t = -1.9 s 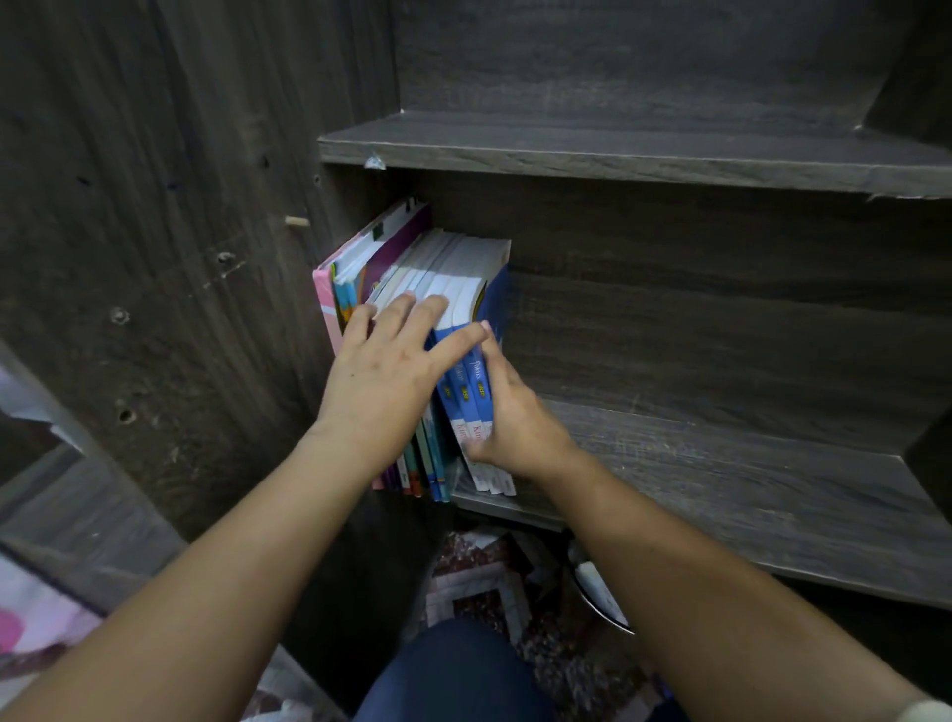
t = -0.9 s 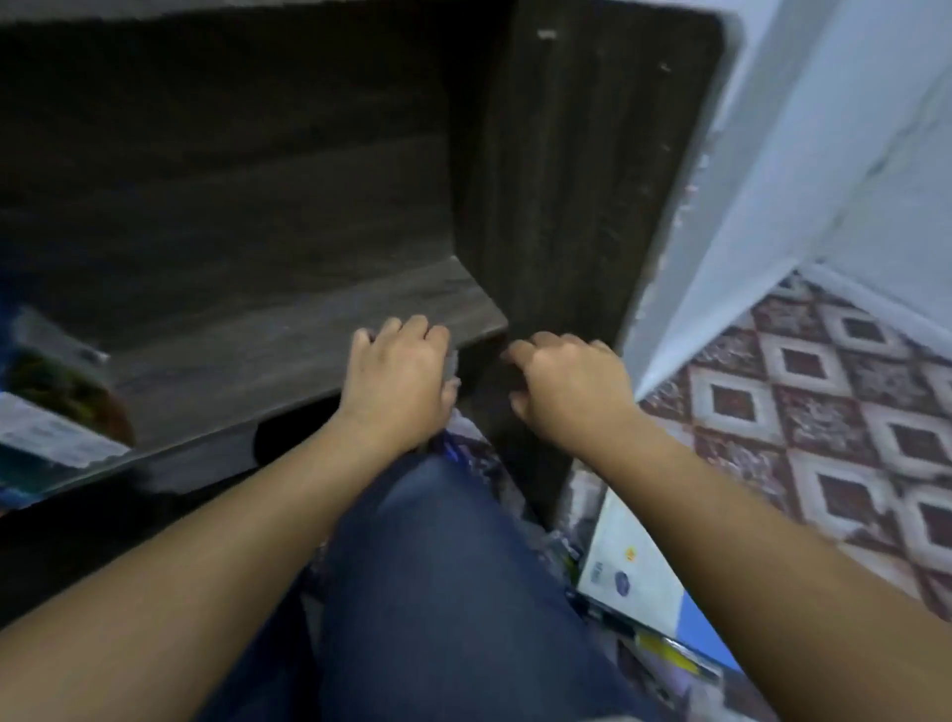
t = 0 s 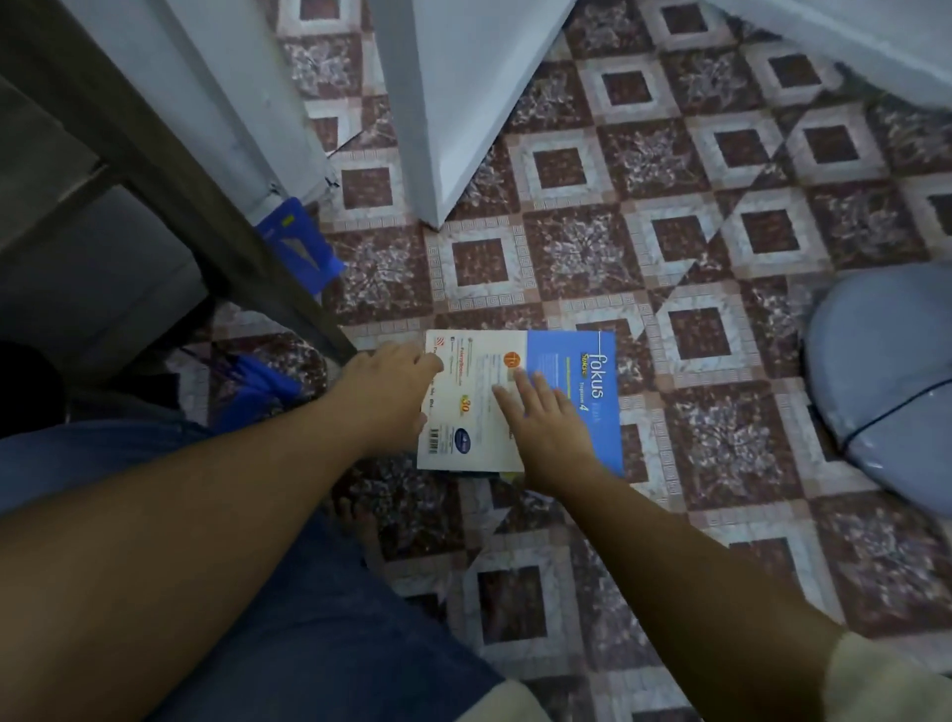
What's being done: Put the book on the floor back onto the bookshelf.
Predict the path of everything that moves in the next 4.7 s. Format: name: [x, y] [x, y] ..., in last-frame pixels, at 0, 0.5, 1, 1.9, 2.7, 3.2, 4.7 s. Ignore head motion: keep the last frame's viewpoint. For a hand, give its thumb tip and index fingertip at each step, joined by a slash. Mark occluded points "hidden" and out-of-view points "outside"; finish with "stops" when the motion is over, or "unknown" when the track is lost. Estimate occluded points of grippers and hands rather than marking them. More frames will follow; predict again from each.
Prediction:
blue and white Fokus book: [519, 400] [524, 398] [464, 387] outside outside outside outside
black Hot Tips book: hidden hidden [470, 457] [470, 457] [470, 457] [470, 457] [513, 398]
left hand: [431, 409]/[441, 361] [418, 421]/[425, 377] [391, 369]/[393, 339] outside outside [141, 341]/[158, 314] [416, 422]/[411, 387]
right hand: [516, 463]/[503, 377] [526, 447]/[504, 390] [466, 353]/[446, 356] outside outside [271, 375]/[269, 360] [520, 443]/[500, 374]

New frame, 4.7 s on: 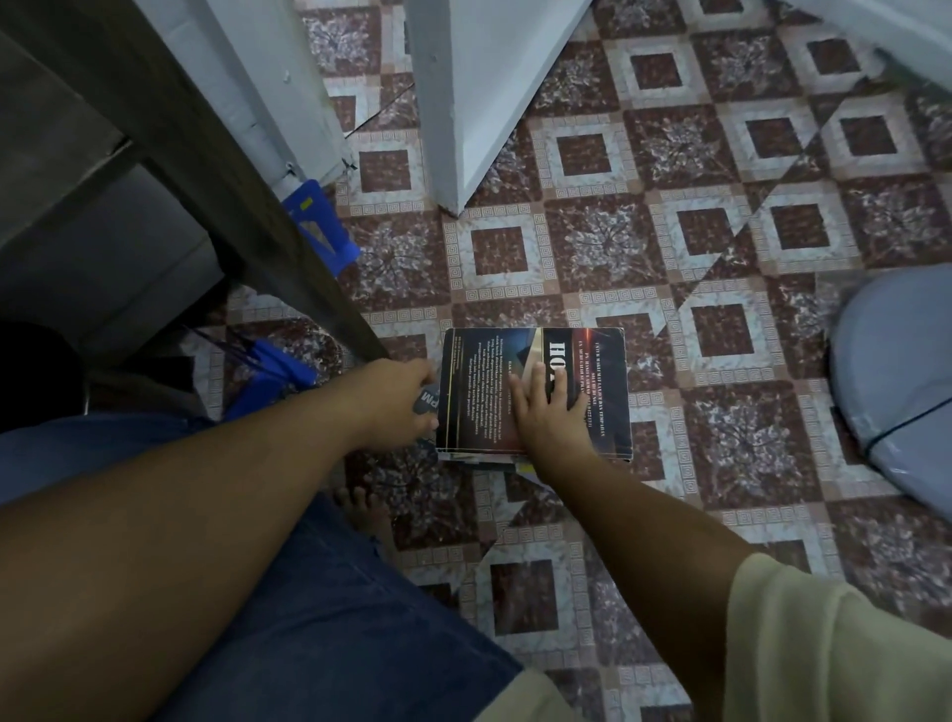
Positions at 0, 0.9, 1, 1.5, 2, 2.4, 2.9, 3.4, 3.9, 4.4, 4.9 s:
black Hot Tips book: [533, 392] [417, 333] [352, 312] outside outside outside outside stops
pink and grey WOW workbook: hidden [514, 417] [514, 417] [514, 417] [514, 417] [514, 417] [514, 417] [514, 417] [527, 406] [526, 410] [466, 369]
left hand: [439, 416]/[434, 379] [317, 377]/[318, 334] [196, 366]/[191, 331] outside outside outside outside [438, 385]/[442, 352] [444, 363]/[455, 312] [450, 377]/[459, 325] [407, 394]/[414, 339]
right hand: [539, 437]/[521, 368] [370, 340]/[386, 324] [278, 327]/[288, 298] outside outside outside [46, 366]/[31, 336] [526, 422]/[511, 387] [524, 449]/[512, 369] [529, 443]/[505, 383] [491, 367]/[483, 354]

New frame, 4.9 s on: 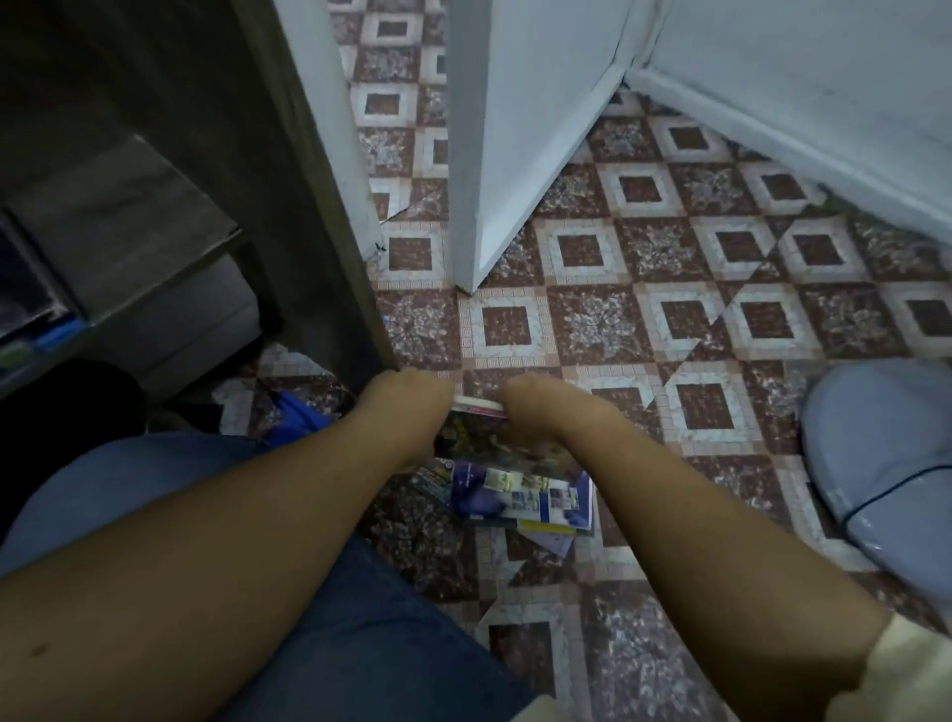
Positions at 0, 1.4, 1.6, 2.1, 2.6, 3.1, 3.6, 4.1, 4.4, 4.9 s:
pink and grey WOW workbook: [483, 421] outside outside outside stops
dark blue picture-cover workbook: [521, 496] [521, 496] [521, 496] [521, 496] [521, 496] [519, 472] [517, 473] [504, 418] [424, 380] [38, 174]
left hand: [434, 439]/[442, 393] outside outside outside [418, 397]/[413, 389] [484, 403]/[488, 382] [472, 413]/[470, 396] [460, 437]/[467, 388] [359, 390]/[370, 374] outside
right hand: [505, 421]/[498, 410] outside outside [20, 362]/outside [484, 422]/[479, 399] [522, 494]/[512, 443] [526, 488]/[511, 438] [516, 416]/[516, 413] [409, 398]/[413, 378] outside

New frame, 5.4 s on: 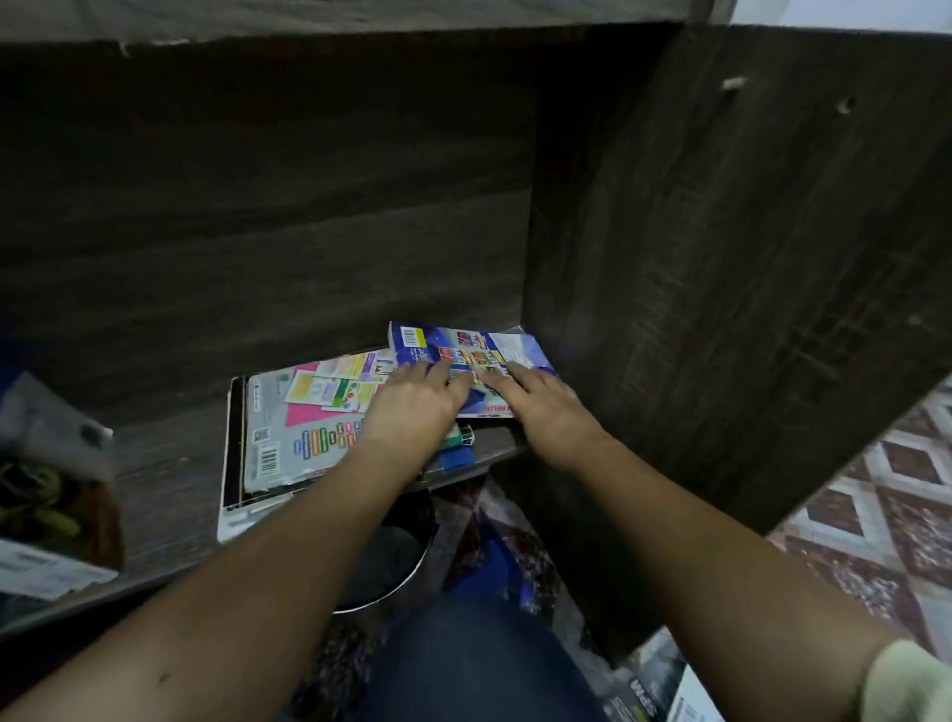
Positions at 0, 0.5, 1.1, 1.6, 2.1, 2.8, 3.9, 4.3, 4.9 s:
dark blue picture-cover workbook: [469, 365] [490, 396] stops
lilac and white book: [695, 700] [695, 700] [695, 700] outside outside outside [730, 659] [618, 502] [492, 351]
left hand: [444, 411]/[469, 358] [522, 444]/[517, 396] [805, 681]/[800, 637] [753, 669]/[755, 629] [735, 681]/[738, 643] [731, 690]/[729, 650] [759, 678]/[761, 633] [631, 549]/[621, 503] [427, 369]/[441, 357]
right hand: [516, 411]/[481, 364] [578, 442]/[564, 414] [869, 714]/[840, 691] outside outside/[753, 712] outside/[742, 716] [833, 696]/[810, 673] [711, 559]/[690, 508] [534, 380]/[505, 332]

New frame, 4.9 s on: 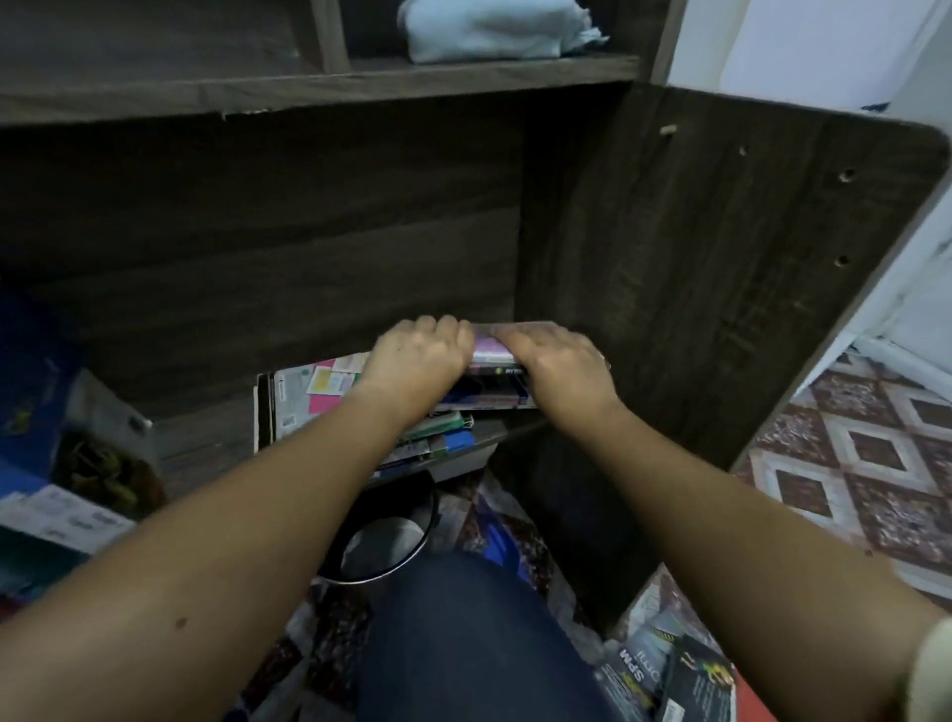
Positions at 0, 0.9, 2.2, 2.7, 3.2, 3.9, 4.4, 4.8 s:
black and red books: [717, 688] [717, 688] outside outside [729, 660] [632, 531] [504, 333] [475, 360]
left hand: [434, 359]/[445, 349] [492, 409]/[473, 361] [720, 656]/[716, 625] [724, 671]/[717, 638] [723, 650]/[720, 613] [622, 537]/[622, 514] [414, 356]/[429, 322] [466, 400]/[445, 355]
right hand: [525, 369]/[499, 328] [523, 397]/[515, 356] outside/[728, 691] outside/[716, 707] [764, 698]/[751, 683] [675, 565]/[669, 512] [528, 361]/[520, 303] [493, 419]/[490, 352]

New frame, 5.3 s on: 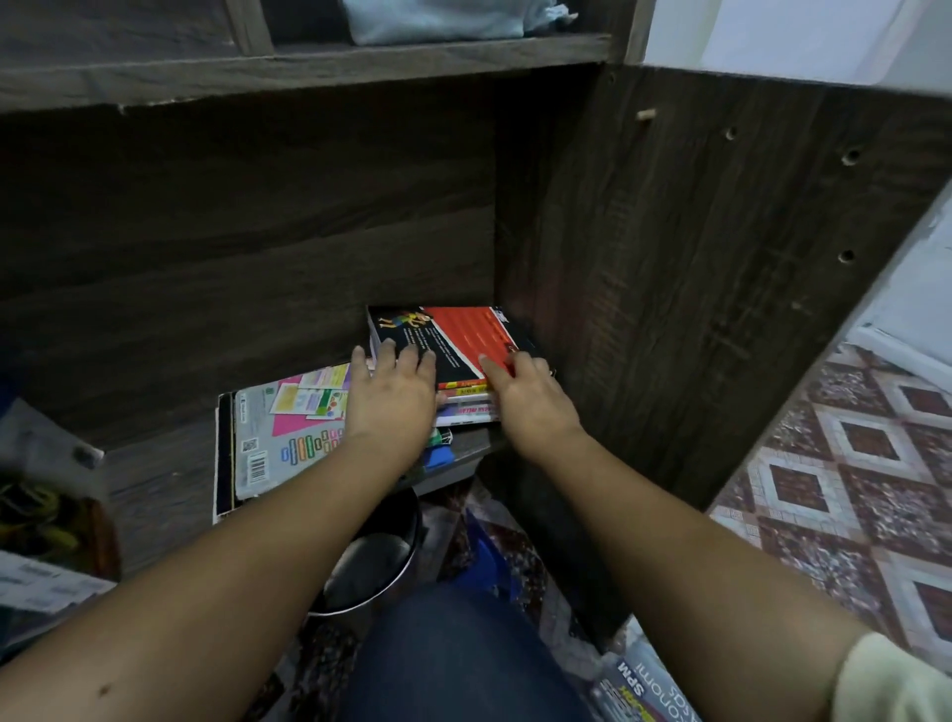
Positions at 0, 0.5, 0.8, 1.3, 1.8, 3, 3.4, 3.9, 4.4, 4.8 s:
grey Ekonomi Asas book: [644, 688] [644, 688] [644, 688] [644, 688] [662, 684] [712, 668] [710, 555] [534, 437] [462, 352] [469, 344]
left hand: [448, 387]/[430, 338] [639, 590]/[622, 555] [752, 643]/[740, 609] [722, 648]/[718, 619] [699, 638]/[710, 611] [685, 644]/[706, 621] [668, 543]/[679, 544] [471, 475]/[477, 451] [394, 412]/[440, 353] [490, 449]/[491, 405]
right hand: [496, 402]/[484, 347] [664, 592]/[667, 588] [807, 684]/[791, 662] outside outside/[719, 660] [741, 654]/[718, 623] [739, 599]/[748, 582] [576, 452]/[545, 416] [517, 400]/[505, 344] [547, 470]/[537, 427]

